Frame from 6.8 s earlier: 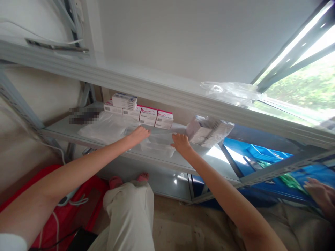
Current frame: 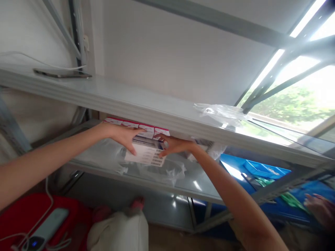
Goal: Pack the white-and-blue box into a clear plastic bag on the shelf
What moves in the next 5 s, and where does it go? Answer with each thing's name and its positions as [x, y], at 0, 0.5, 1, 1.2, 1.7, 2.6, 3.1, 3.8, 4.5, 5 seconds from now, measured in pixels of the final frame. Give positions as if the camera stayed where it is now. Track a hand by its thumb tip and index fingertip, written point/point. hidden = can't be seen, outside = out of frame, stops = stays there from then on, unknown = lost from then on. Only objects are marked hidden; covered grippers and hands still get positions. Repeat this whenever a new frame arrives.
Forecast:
stack of white-and-blue boxes: [146, 151] [164, 162] [168, 151] [169, 160] [167, 165] [173, 164] [168, 165] [167, 169] stops
clear plastic bag: [160, 172] [160, 172] [160, 172] [160, 172] [160, 172] [170, 175] [166, 177] [163, 178] [168, 180] [172, 179]
left hand: [130, 151]/[143, 129] [155, 167]/[167, 146] [159, 157]/[172, 139] [160, 166]/[170, 149] [155, 174]/[162, 153] [155, 160]/[154, 159] [148, 161]/[149, 161] [144, 167]/[146, 165] [161, 159]/[160, 158] [161, 173]/[169, 168]
right hand: [158, 156]/[151, 137] [174, 175]/[165, 151] [170, 166]/[173, 143] [174, 172]/[174, 150] [174, 177]/[175, 156] [179, 173]/[185, 161] [174, 177]/[181, 164] [173, 180]/[179, 168] [171, 180]/[177, 161] [185, 183]/[181, 180]

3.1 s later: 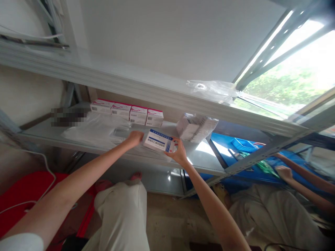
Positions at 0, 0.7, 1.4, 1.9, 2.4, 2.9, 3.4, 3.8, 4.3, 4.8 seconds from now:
stack of white-and-blue boxes: [159, 142] [158, 145] [158, 147] [158, 148] [159, 148] [158, 149] [158, 149] [159, 149] [158, 146] [156, 147]
clear plastic bag: [155, 151] [153, 152] [156, 152] [161, 152] [162, 151] [161, 153] [162, 154] [161, 152] [161, 147] [160, 149]
left hand: [141, 140]/[142, 140] [136, 145]/[139, 143] [152, 137]/[151, 136] [153, 150]/[160, 145] [150, 149]/[160, 144] [149, 149]/[159, 145] [149, 149]/[159, 145] [150, 150]/[160, 147] [142, 136]/[146, 130] [147, 140]/[146, 142]
right hand: [165, 152]/[172, 141] [164, 154]/[170, 144] [162, 155]/[168, 139] [175, 158]/[172, 155] [166, 160]/[168, 157] [170, 153]/[170, 152] [174, 147]/[172, 149] [176, 141]/[177, 138] [178, 150]/[176, 148] [172, 146]/[169, 145]

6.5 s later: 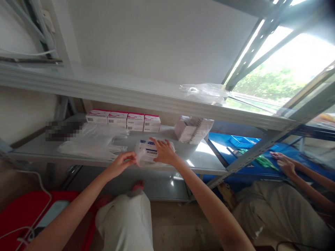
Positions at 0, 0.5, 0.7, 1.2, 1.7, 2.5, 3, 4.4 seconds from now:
clear plastic bag: [150, 153] [151, 152] [151, 150] [151, 148] [152, 148] [155, 145] [153, 147] [151, 154]
left hand: [137, 161]/[135, 164] [144, 158]/[141, 156] [138, 140]/[139, 142] [131, 126]/[131, 129] [135, 137]/[132, 138] [146, 126]/[144, 123] [157, 133]/[158, 129] [158, 150]/[157, 132]
right hand: [154, 160]/[150, 139] [156, 156]/[154, 140] [159, 151]/[159, 138] [172, 147]/[171, 150] [177, 139]/[174, 139] [174, 123]/[171, 129] [156, 131]/[158, 128] [157, 135]/[153, 142]

